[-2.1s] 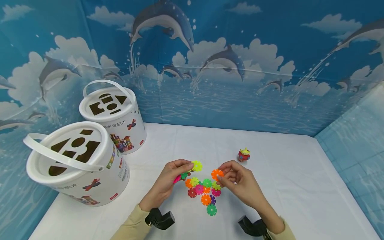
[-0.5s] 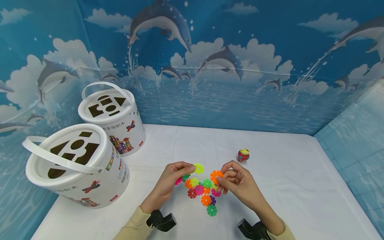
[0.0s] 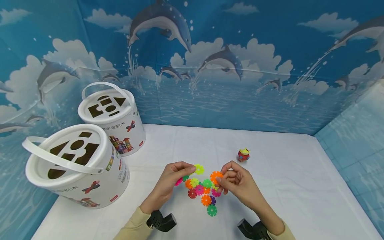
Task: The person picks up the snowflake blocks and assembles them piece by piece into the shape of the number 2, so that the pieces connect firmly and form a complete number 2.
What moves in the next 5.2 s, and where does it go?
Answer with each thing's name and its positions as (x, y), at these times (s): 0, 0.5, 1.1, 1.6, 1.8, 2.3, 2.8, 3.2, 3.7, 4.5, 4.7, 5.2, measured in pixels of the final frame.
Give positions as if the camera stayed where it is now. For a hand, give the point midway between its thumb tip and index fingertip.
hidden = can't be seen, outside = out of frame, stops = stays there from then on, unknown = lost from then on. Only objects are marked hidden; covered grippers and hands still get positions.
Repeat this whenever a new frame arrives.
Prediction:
chain of pink, green and yellow snowflake blocks: (190, 175) (188, 172) (188, 173) (189, 175) (189, 175) (192, 177) (194, 177) (194, 177) (194, 176) (201, 172) (205, 166) (210, 160)
orange snowflake block: (217, 177) (217, 178) (218, 178) (217, 178) (217, 179) (216, 174) (215, 177) (215, 179) (213, 180) (217, 176) (222, 173) (227, 170)
left hand: (200, 168) (197, 166) (197, 168) (199, 169) (199, 169) (202, 172) (206, 174) (209, 177) (208, 178) (205, 165) (195, 156) (203, 173)
right hand: (225, 177) (226, 178) (227, 177) (226, 178) (226, 178) (223, 173) (223, 175) (223, 176) (221, 179) (222, 172) (229, 167) (234, 164)

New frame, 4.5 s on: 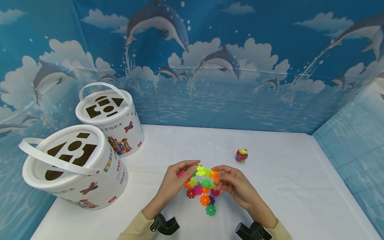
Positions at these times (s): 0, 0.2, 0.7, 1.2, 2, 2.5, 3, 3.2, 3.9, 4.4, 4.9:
chain of pink, green and yellow snowflake blocks: (200, 171) (203, 165) (209, 159) (210, 155) (214, 151) (215, 149) (214, 153) (213, 154) (211, 156) (211, 153) (214, 151)
orange snowflake block: (215, 176) (220, 172) (225, 169) (225, 167) (224, 166) (222, 165) (219, 169) (218, 171) (214, 173) (213, 171) (218, 167)
yellow snowflake block: (193, 182) (193, 182) (193, 182) (193, 183) (187, 185) (204, 180) (211, 179) (210, 178) (210, 179) (208, 177) (214, 175)
left hand: (203, 165) (193, 156) (201, 173) (202, 184) (198, 182) (211, 180) (215, 182) stops
right hand: (220, 172) (227, 167) (233, 163) (232, 162) (231, 162) (230, 163) (226, 168) (225, 169) (223, 173) (221, 171) (225, 167)

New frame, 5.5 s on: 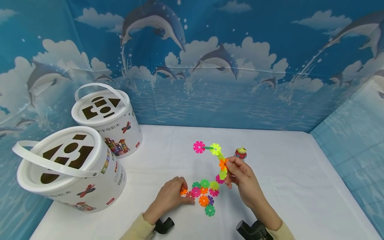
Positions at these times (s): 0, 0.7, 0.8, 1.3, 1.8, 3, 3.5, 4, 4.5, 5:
chain of pink, green and yellow snowflake blocks: (215, 149) (217, 156) (217, 156) (215, 154) (211, 155) (217, 151) (217, 151) (205, 148) (197, 145) (204, 140)
orange snowflake block: (223, 165) (227, 170) (227, 170) (226, 169) (220, 169) (222, 169) (222, 169) (215, 162) (210, 156) (218, 151)
yellow snowflake block: (223, 174) (232, 179) (232, 180) (230, 178) (223, 177) (217, 177) (217, 177) (214, 172) (211, 166) (218, 160)
orange snowflake block: (184, 192) (183, 188) (183, 188) (192, 184) (214, 190) (211, 187) (212, 185) (211, 181) (210, 174) (218, 169)
left hand: (196, 196) (192, 188) (192, 189) (202, 186) (220, 190) (215, 187) (217, 186) (214, 183) (212, 178) (200, 191)
right hand: (231, 163) (236, 165) (236, 165) (234, 164) (229, 166) (228, 173) (227, 173) (224, 172) (219, 176) (227, 170)

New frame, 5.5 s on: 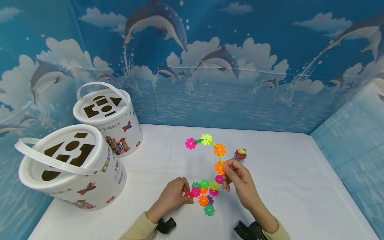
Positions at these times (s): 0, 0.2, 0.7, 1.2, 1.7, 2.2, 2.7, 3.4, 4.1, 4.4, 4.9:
chain of pink, green and yellow snowflake blocks: (206, 140) (206, 140) (203, 142) (204, 144) (207, 148) (202, 144) (204, 142) (201, 145) (208, 136) (207, 137) (209, 135)
orange snowflake block: (220, 150) (220, 150) (216, 152) (219, 152) (223, 155) (217, 153) (217, 153) (213, 158) (221, 148) stops
yellow snowflake block: (221, 159) (221, 159) (217, 161) (224, 161) (230, 163) (220, 163) (217, 163) (213, 167) (222, 157) (223, 157) (225, 157)
orange snowflake block: (221, 168) (221, 168) (218, 170) (228, 171) (237, 172) (221, 172) (217, 173) (212, 177) (221, 166) (223, 165) (225, 165)
red snowflake block: (188, 195) (189, 194) (202, 177) (206, 179) (205, 179) (208, 180) (207, 179) (207, 183) (215, 173) (217, 174) (221, 174)
left hand: (197, 196) (197, 195) (208, 179) (211, 179) (210, 179) (214, 183) (213, 183) (213, 187) (213, 185) (204, 189) (201, 193)
right hand: (229, 169) (230, 169) (226, 170) (236, 170) (241, 168) (229, 171) (225, 174) (221, 181) (229, 170) (232, 169) (235, 169)

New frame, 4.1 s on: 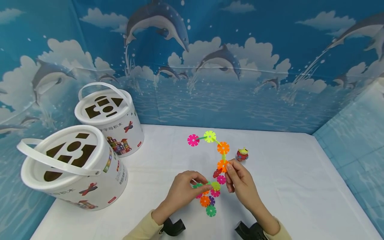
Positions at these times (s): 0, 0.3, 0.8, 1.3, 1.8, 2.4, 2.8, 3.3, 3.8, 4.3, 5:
chain of pink, green and yellow snowflake blocks: (209, 137) (208, 137) (211, 136) (219, 133) (218, 136) (216, 138) (211, 139) (210, 139) (205, 140) stops
orange snowflake block: (223, 148) (223, 147) (226, 147) (231, 145) (229, 147) (228, 149) (225, 150) (224, 150) (221, 151) stops
yellow snowflake block: (224, 157) (225, 157) (227, 157) (233, 156) (232, 158) (230, 160) (227, 161) (226, 160) (223, 161) stops
orange snowflake block: (223, 166) (225, 166) (227, 165) (232, 165) (231, 168) (230, 170) (227, 171) (225, 170) (222, 171) stops
red snowflake block: (217, 173) (219, 174) (222, 174) (228, 174) (229, 177) (227, 179) (223, 180) (221, 178) (219, 179) (216, 180) (214, 181)
pink snowflake block: (199, 195) (198, 191) (195, 190) (206, 181) (211, 189) (212, 192) (212, 192) (214, 192) (213, 189) stops
left hand: (215, 185) (205, 190) (203, 194) (213, 182) (214, 188) (214, 191) (215, 191) (217, 191) (215, 188) stops
right hand: (231, 170) (234, 169) (237, 169) (241, 168) (238, 167) (236, 168) (236, 172) (235, 173) (232, 173) (230, 176) (228, 176)

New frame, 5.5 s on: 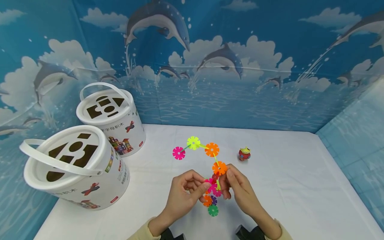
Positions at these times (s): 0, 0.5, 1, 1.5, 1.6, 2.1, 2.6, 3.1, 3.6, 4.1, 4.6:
chain of pink, green and yellow snowflake blocks: (194, 143) (194, 140) (204, 135) (205, 134) (205, 134) (204, 134) (205, 134) (204, 135) (207, 138) stops
orange snowflake block: (212, 150) (211, 147) (220, 141) (221, 140) (222, 140) (221, 140) (222, 139) (221, 139) (222, 143) stops
yellow snowflake block: (216, 159) (215, 156) (224, 150) (226, 148) (226, 148) (226, 149) (226, 148) (227, 147) (229, 151) stops
orange snowflake block: (219, 168) (218, 165) (226, 159) (229, 157) (229, 157) (229, 158) (229, 157) (230, 156) (234, 159) stops
red snowflake block: (216, 177) (214, 174) (223, 167) (226, 166) (226, 166) (226, 166) (226, 166) (228, 166) (237, 169) (237, 169) (241, 168)
pink snowflake block: (210, 185) (209, 182) (217, 175) (220, 174) (220, 174) (220, 175) (220, 175) (225, 176) (240, 181) (240, 181) (244, 180)
green snowflake block: hidden (201, 190) (201, 190) (201, 190) (199, 188) (199, 186) (207, 179) (207, 181) (207, 181) (208, 182) (211, 187)
left hand: (214, 185) (213, 180) (214, 177) (210, 186) (208, 188) (207, 185) (212, 177) (211, 180) (211, 179) (211, 180) (214, 185)
right hand: (230, 176) (219, 185) (227, 178) (231, 177) (232, 177) (232, 177) (232, 177) (235, 177) (246, 179) (246, 178) (249, 180)

